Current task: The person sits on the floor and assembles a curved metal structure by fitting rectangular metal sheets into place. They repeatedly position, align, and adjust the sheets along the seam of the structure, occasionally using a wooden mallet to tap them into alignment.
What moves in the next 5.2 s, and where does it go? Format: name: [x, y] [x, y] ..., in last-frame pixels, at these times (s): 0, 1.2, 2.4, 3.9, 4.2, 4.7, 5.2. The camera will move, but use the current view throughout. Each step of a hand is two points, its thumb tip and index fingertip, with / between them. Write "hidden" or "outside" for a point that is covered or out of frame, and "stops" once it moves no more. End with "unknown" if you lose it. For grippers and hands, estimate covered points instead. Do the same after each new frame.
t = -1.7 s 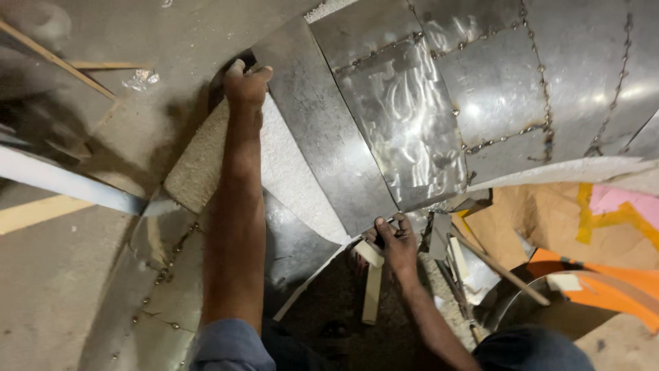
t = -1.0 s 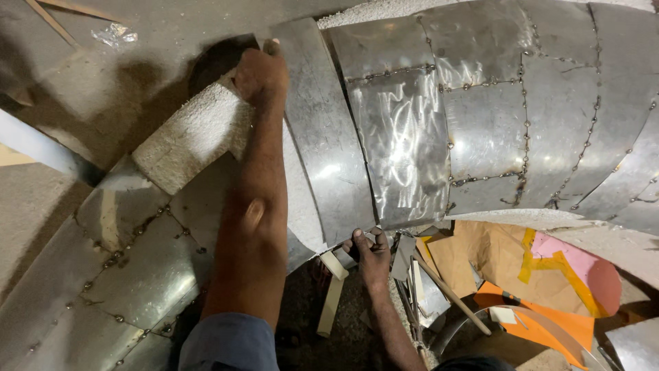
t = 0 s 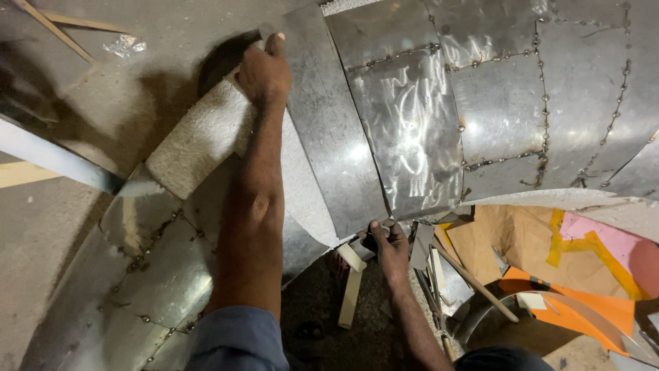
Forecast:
long rectangular metal sheet: [333, 126] [329, 127] [321, 142] [318, 154] [316, 137] [327, 135] [343, 136]
left hand: [279, 33]/[273, 55] [271, 38]/[271, 54] [255, 42]/[246, 55] [247, 36]/[229, 52] [258, 38]/[234, 55] [269, 45]/[260, 67] [274, 44]/[272, 60]
right hand: [376, 223]/[376, 224] [374, 226]/[375, 224] [371, 228]/[371, 229] [359, 231]/[364, 231] [366, 234]/[370, 231] [373, 235]/[383, 228] [381, 233]/[389, 228]

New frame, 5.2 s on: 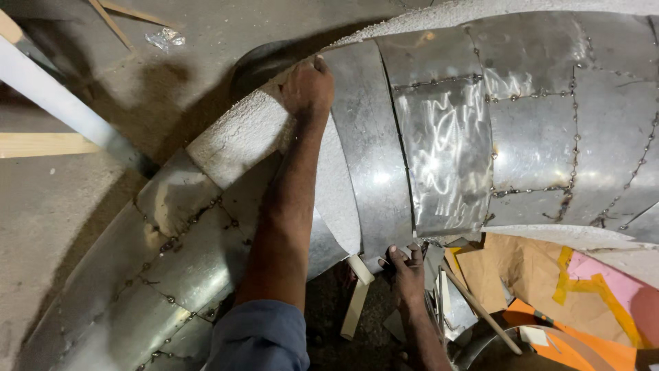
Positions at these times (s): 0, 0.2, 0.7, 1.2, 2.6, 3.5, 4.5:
long rectangular metal sheet: [371, 149] [373, 148] [370, 146] [368, 148] [358, 150] [357, 150] [350, 163]
left hand: [320, 55]/[313, 70] [321, 60]/[316, 78] [317, 60]/[310, 72] [319, 59]/[313, 84] [310, 59]/[303, 76] [305, 60]/[292, 76] [283, 58]/[272, 72]
right hand: [395, 248]/[402, 245] [397, 248]/[403, 241] [397, 249]/[406, 242] [394, 249]/[403, 243] [389, 250]/[400, 244] [388, 251]/[399, 245] [381, 253]/[392, 248]

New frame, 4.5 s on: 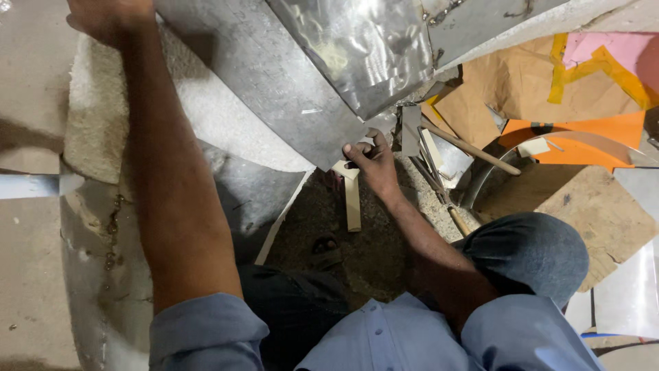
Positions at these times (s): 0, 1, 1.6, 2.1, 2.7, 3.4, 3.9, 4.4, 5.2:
long rectangular metal sheet: [266, 64] [254, 59] [249, 50] [245, 45] [246, 46] [243, 48] [247, 57] [261, 69] [258, 45]

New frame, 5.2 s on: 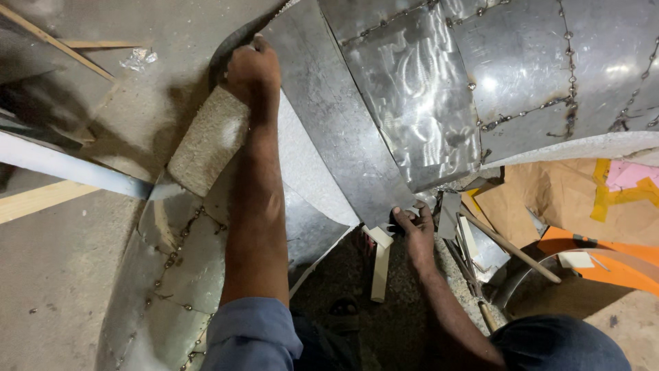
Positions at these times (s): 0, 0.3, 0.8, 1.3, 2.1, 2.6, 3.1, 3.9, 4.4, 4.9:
long rectangular metal sheet: [335, 118] [331, 117] [336, 116] [340, 119] [345, 144] [340, 158] [325, 134] [320, 128] [326, 121] [326, 120]

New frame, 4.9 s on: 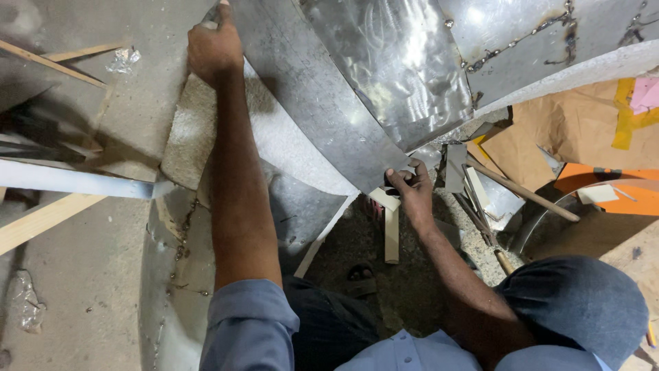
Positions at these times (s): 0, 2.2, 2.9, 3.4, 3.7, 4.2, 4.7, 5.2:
long rectangular metal sheet: [309, 91] [596, 172] [589, 233] [603, 249] [604, 246] [613, 238] [609, 227] [602, 229]
wooden mallet: hidden [594, 351] [543, 319] outside outside outside outside outside
left hand: [225, 2]/[219, 17] [504, 69]/[515, 70] [498, 197]/[512, 206] [548, 213]/[538, 212] [548, 210]/[541, 208] [563, 196]/[554, 190] [557, 185]/[552, 180] [547, 184]/[538, 180]
right hand: [391, 171]/[402, 164] outside [505, 297]/[526, 285] outside outside outside outside outside

